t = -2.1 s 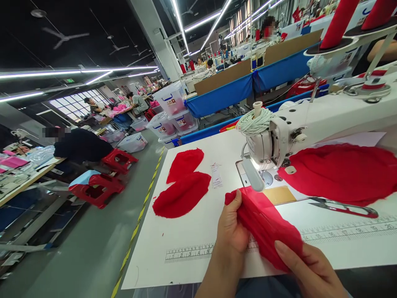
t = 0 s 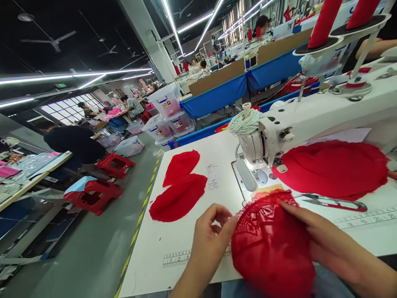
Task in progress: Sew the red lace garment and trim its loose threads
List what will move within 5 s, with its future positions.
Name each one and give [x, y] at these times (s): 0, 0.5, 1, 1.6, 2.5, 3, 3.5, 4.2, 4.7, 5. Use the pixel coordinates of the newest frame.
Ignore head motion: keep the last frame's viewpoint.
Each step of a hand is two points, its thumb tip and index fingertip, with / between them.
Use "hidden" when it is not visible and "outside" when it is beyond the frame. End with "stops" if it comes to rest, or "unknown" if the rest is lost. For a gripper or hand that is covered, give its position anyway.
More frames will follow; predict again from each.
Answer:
red lace garment piece: [272, 244] [267, 229] [268, 219] [263, 231] [267, 239] [267, 234] [257, 220] [259, 223] [264, 226] [258, 219]
left hand: [243, 222]/[239, 224] [252, 196]/[251, 204] [256, 186]/[249, 195] [261, 193]/[261, 204] [265, 217]/[276, 217] [264, 210]/[267, 212] [246, 190]/[249, 196] [251, 199]/[256, 200] [254, 209]/[258, 211] [247, 207]/[249, 212]
right hand: [279, 207]/[272, 217] [280, 193]/[277, 190] [281, 190]/[279, 186] [264, 198]/[258, 193] [267, 211]/[263, 210] [277, 196]/[266, 199] [293, 185]/[278, 194] [268, 200]/[264, 199] [275, 199]/[276, 203] [285, 197]/[294, 208]

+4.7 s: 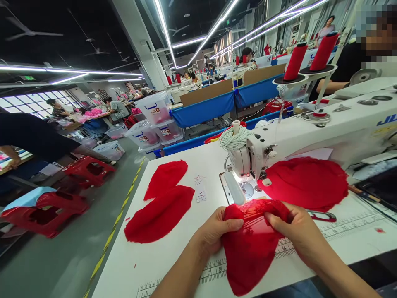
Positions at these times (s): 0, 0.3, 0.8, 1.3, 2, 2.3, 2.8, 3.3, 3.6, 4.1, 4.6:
red lace garment piece: [252, 242] [246, 234] [258, 246] [254, 227] [257, 253] [256, 252] [255, 251] [254, 252] stops
left hand: [242, 224]/[245, 225] [235, 223]/[237, 227] [251, 237]/[258, 226] [238, 217]/[251, 223] [252, 220]/[257, 221] [248, 214]/[254, 217] [250, 219]/[252, 217] [249, 219]/[251, 216] [249, 218]/[250, 216] [249, 217]/[250, 215] [248, 216]/[250, 212]
right hand: [261, 212]/[262, 216] [270, 210]/[278, 221] [266, 210]/[258, 209] [274, 219]/[276, 227] [253, 223]/[253, 224] [256, 218]/[254, 221] [261, 210]/[264, 223] [259, 210]/[267, 225] [260, 207]/[268, 225] [258, 208]/[261, 220] [258, 207]/[251, 213]

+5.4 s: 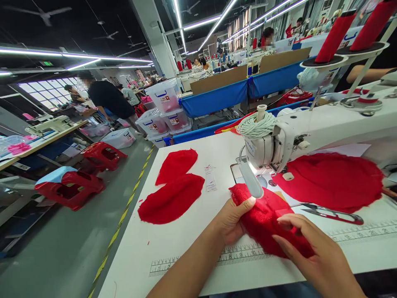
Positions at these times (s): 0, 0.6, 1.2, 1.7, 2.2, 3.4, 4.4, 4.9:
red lace garment piece: [270, 222] [271, 218] [265, 220] [259, 207] [260, 204] [261, 207] [261, 208] [255, 206]
left hand: [257, 198]/[261, 197] [260, 198]/[264, 195] [265, 203]/[264, 197] [248, 186]/[250, 186] [250, 189]/[243, 186] [256, 194]/[248, 188] [265, 204]/[267, 199] [259, 197]/[252, 193]
right hand: [280, 233]/[279, 225] [277, 220]/[273, 216] [265, 213]/[262, 218] [289, 223]/[278, 227] [294, 207]/[297, 228] [277, 210]/[278, 222] [269, 205]/[271, 211] [269, 203]/[280, 220]

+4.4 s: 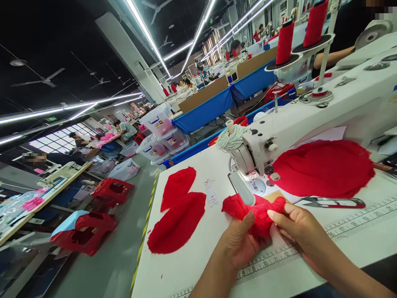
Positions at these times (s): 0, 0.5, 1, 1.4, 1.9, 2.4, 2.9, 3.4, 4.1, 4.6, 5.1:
red lace garment piece: [257, 215] [251, 214] [250, 214] [246, 213] [252, 212] [280, 255] [269, 250] [264, 252] stops
left hand: [255, 211]/[261, 203] [252, 204]/[248, 200] [253, 204]/[249, 201] [244, 203]/[244, 198] [236, 197]/[238, 195] [268, 236]/[269, 226] [264, 219]/[264, 221] [264, 227]/[262, 228] [257, 218]/[257, 217] stops
right hand: [263, 211]/[269, 216] [261, 209]/[278, 223] [261, 209]/[275, 223] [264, 208]/[262, 212] [270, 209]/[275, 219] [295, 216]/[291, 213] [261, 206]/[260, 215] [259, 203]/[262, 214] [257, 206]/[259, 214] [257, 208]/[258, 215] [258, 208]/[256, 212]

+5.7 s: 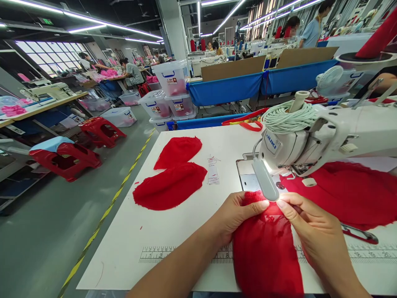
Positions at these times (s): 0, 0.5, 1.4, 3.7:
red and silver thread snips: [357, 233] [357, 233] [357, 233] [333, 236]
left hand: [272, 204]/[269, 206] [267, 196]/[260, 207] [272, 201]/[262, 218] [270, 202]/[265, 209]
right hand: [279, 202]/[277, 203] [281, 205]/[280, 211] [273, 204]/[272, 209] [325, 241]/[317, 227]

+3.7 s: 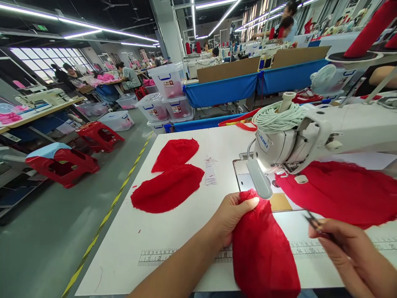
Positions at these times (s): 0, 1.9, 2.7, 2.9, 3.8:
red lace garment piece: [263, 247] [281, 246] [276, 230] [287, 252] [319, 271]
red and silver thread snips: [326, 232] [318, 228] [354, 236] stops
left hand: [265, 201]/[261, 207] [265, 202]/[257, 204] [256, 209]/[251, 204] [262, 251]/[262, 229] [306, 235]/[288, 225]
right hand: [319, 237]/[312, 223] [318, 236]/[312, 218] [313, 233]/[307, 236] [319, 213]/[308, 226] [292, 208]/[283, 214]

